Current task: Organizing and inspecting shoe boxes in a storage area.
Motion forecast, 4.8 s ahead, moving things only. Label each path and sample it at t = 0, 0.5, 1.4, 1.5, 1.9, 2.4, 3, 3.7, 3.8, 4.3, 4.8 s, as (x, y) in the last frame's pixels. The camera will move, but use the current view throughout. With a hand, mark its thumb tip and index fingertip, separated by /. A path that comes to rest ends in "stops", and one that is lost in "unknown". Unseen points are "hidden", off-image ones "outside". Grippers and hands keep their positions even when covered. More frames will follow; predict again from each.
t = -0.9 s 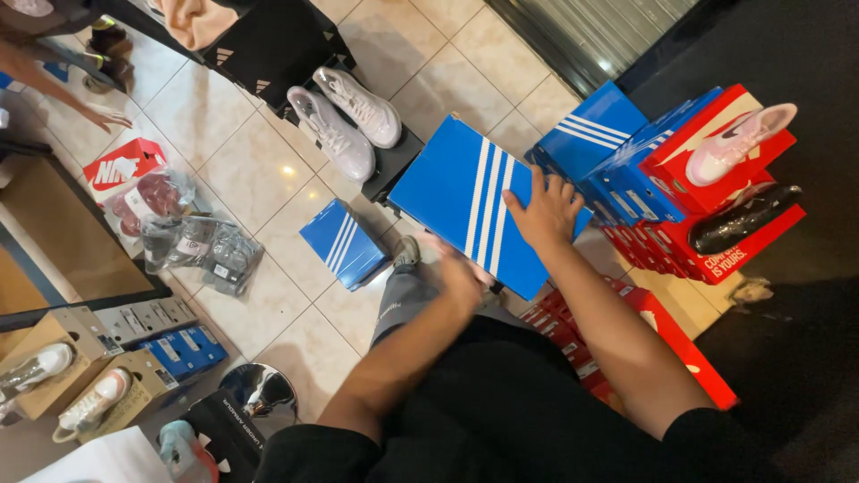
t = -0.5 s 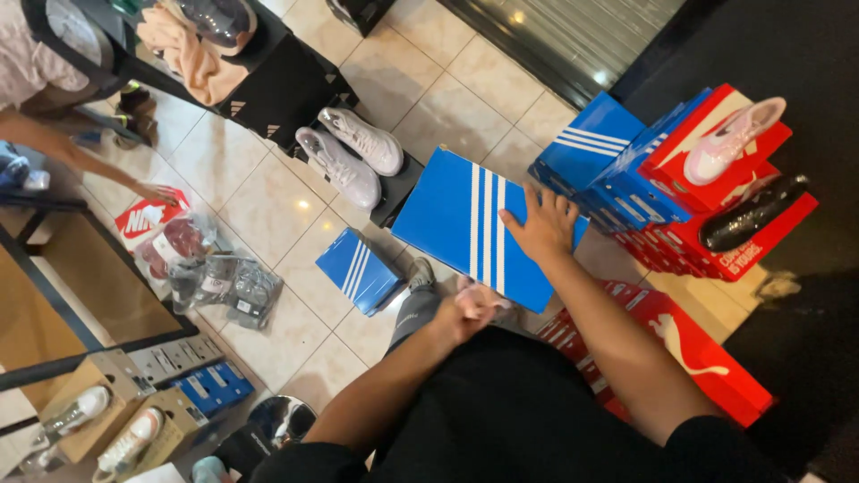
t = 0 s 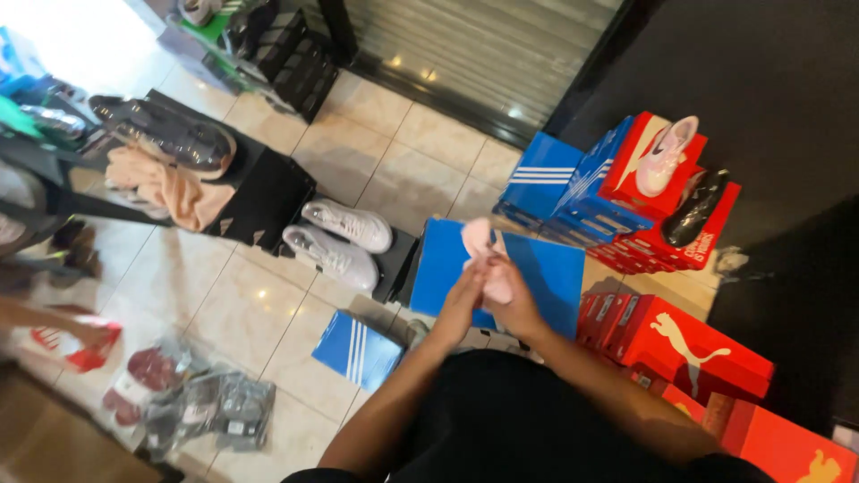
blue Adidas shoe box with white stripes: (502, 278) (481, 271) (494, 275) (503, 274) (500, 232) (495, 234) (497, 238) (499, 243) (496, 240) (502, 240) (501, 282)
small pink cloth: (487, 260) (529, 286) (588, 322) (606, 322) (587, 189) (526, 171) (546, 171) (450, 167) (480, 175) (441, 202) (593, 358)
left hand: (476, 276)/(482, 261) (435, 259)/(435, 233) (432, 260)/(429, 239) (424, 236)/(425, 231) (436, 146)/(442, 146) (435, 152)/(436, 151) (430, 155)/(433, 158) (423, 159)/(429, 169) (416, 160)/(422, 169) (416, 166)/(425, 172) (438, 263)/(434, 234)
right hand: (475, 296)/(484, 254) (499, 218)/(517, 221) (591, 308)/(577, 305) (608, 306)/(591, 303) (575, 198)/(604, 181) (506, 179)/(516, 164) (523, 181)/(532, 162) (437, 213)/(437, 190) (471, 210)/(463, 190) (457, 228)/(443, 227) (594, 310)/(582, 319)

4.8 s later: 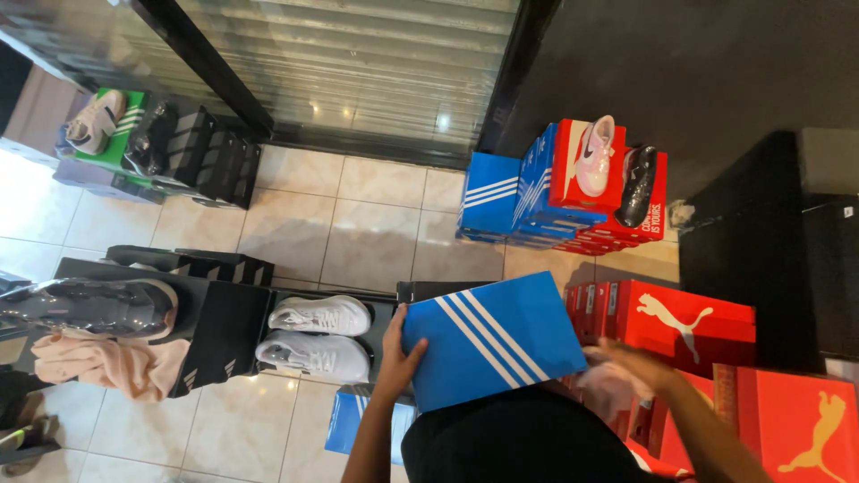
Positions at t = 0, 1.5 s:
blue Adidas shoe box with white stripes: (493, 339) (485, 215)
small pink cloth: (607, 386) (536, 291)
left hand: (424, 339)/(410, 309) (438, 251)/(388, 254)
right hand: (592, 339)/(582, 344) (546, 245)/(516, 259)

